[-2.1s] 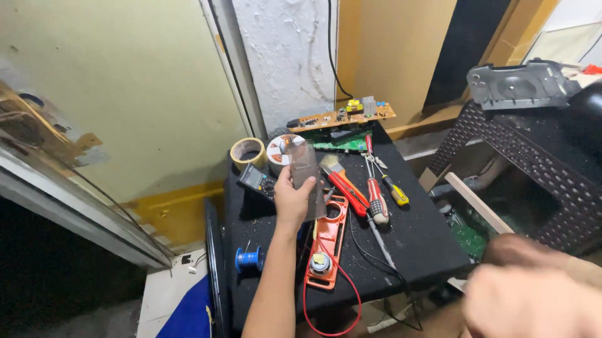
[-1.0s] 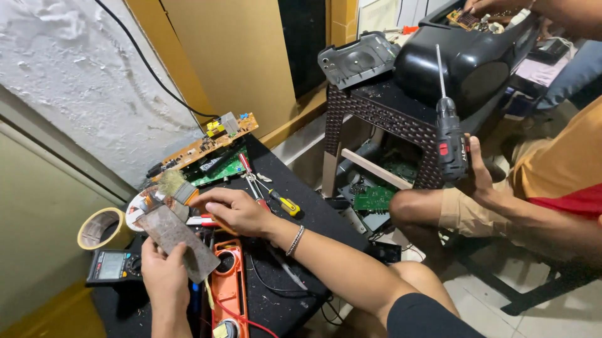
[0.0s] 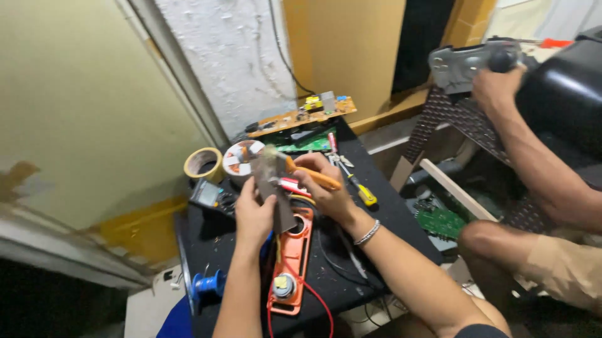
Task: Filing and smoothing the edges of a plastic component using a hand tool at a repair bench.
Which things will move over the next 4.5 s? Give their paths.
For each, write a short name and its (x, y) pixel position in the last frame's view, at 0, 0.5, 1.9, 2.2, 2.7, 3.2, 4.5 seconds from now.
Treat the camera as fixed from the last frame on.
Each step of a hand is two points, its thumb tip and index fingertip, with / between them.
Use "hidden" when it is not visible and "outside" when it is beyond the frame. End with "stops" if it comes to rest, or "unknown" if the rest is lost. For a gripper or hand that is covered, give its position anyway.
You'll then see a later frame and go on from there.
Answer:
flat grey rectangular plastic panel: (273, 192) (260, 187) (250, 197) (243, 200) (261, 192) stops
paintbrush with orange handle: (301, 171) (298, 160) (294, 183) stops
red utility knife: (295, 188) (295, 188) (304, 154) (302, 154) (295, 160) (292, 168) (293, 169)
left hand: (274, 196)/(260, 173) (262, 184)/(249, 170) (239, 175)/(253, 176) (219, 176)/(260, 179) (250, 177)/(271, 179) (243, 172)/(275, 178) (264, 182)/(260, 180)
right hand: (297, 171)/(292, 163) (293, 170)/(291, 155) (305, 169)/(307, 150) (304, 172)/(304, 152) (300, 168)/(298, 151) (297, 171)/(293, 160) (298, 172)/(292, 162)

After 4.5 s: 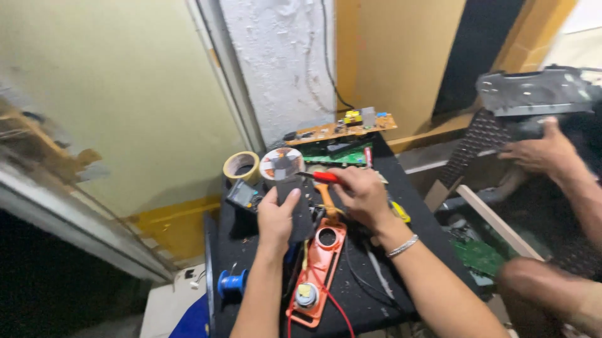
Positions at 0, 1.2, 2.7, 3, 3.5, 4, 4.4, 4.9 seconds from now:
flat grey rectangular plastic panel: (293, 195) (293, 198) (292, 196) (298, 199) (302, 200) (307, 203) (303, 201) (300, 200)
left hand: (297, 189)/(294, 187) (300, 190)/(293, 180) (298, 190)/(292, 187) (297, 184)/(306, 185) (303, 192)/(305, 183) (308, 193)/(313, 188) (288, 183)/(310, 191) (287, 180)/(308, 190)

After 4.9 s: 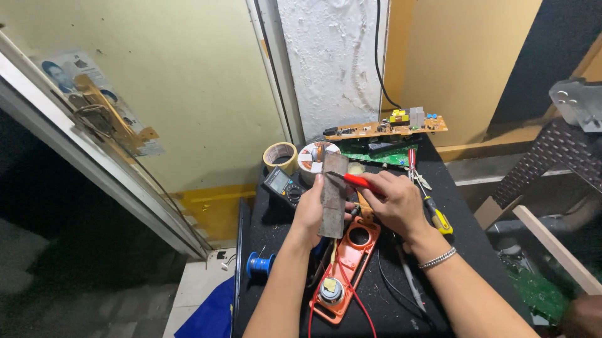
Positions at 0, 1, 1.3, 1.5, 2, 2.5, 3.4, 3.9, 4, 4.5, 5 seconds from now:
red utility knife: (358, 181) (367, 175) (369, 172) (365, 176) (374, 170) (362, 178) (364, 174) (361, 182) (363, 177) (365, 176) (372, 171)
left hand: (322, 174)/(342, 187) (326, 173)/(343, 187) (327, 173)/(343, 184) (323, 170)/(343, 182) (327, 172)/(335, 182) (328, 178)/(322, 168) (333, 180)/(328, 169) (313, 174)/(321, 172) (315, 177)/(324, 175) (322, 178)/(330, 177) (326, 180)/(333, 178)
right hand: (362, 188)/(357, 178) (362, 181)/(363, 168) (365, 178)/(365, 166) (361, 181)/(361, 168) (372, 177)/(372, 167) (361, 184)/(360, 173) (365, 182)/(364, 170) (359, 186)/(355, 175) (361, 184)/(357, 172) (364, 183)/(361, 173) (370, 177)/(369, 168)

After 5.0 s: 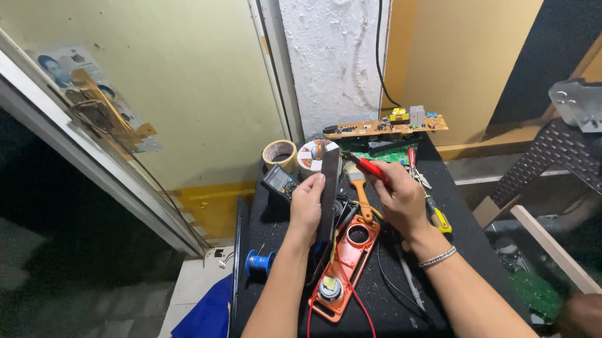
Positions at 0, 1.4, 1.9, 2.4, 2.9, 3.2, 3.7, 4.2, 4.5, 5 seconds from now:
flat grey rectangular plastic panel: (329, 193) (332, 181) (327, 194) (332, 195) (329, 194) (329, 194) (319, 185) (328, 190) stops
red utility knife: (373, 169) (371, 173) (377, 166) (362, 173) (365, 170) (365, 171) (348, 190) (355, 182) (358, 175) (365, 176)
left hand: (325, 178)/(332, 176) (350, 193)/(331, 161) (328, 175)/(354, 176) (321, 175)/(342, 186) (318, 173)/(338, 186) (318, 172)/(338, 185) (305, 166)/(325, 173) (316, 170)/(335, 186) (322, 171)/(338, 186) (322, 169)/(336, 180)
right hand: (370, 175)/(369, 166) (366, 181)/(369, 157) (375, 175)/(375, 154) (364, 181)/(359, 164) (368, 182)/(365, 164) (367, 182)/(365, 163) (350, 198)/(342, 183) (352, 190)/(348, 173) (357, 182)/(353, 166) (364, 185)/(361, 166)

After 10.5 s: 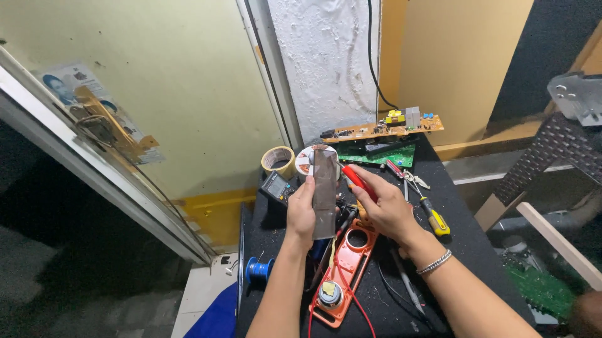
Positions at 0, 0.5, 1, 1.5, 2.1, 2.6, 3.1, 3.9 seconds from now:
flat grey rectangular plastic panel: (325, 194) (323, 194) (323, 194) (318, 193) (317, 194) (321, 196) (330, 205) (335, 210)
red utility knife: (356, 180) (355, 179) (355, 179) (348, 189) (364, 183) (368, 190) (397, 191) (381, 194)
left hand: (309, 175)/(329, 184) (308, 175)/(328, 181) (307, 175)/(327, 180) (303, 175)/(321, 182) (300, 172)/(326, 177) (310, 177)/(325, 180) (336, 195)/(335, 185) (339, 208)/(342, 194)
right hand: (353, 188)/(347, 165) (353, 187)/(348, 164) (352, 186)/(347, 162) (345, 194)/(336, 172) (372, 179)/(367, 153) (363, 188)/(372, 161) (368, 181)/(384, 163) (355, 183)/(354, 168)

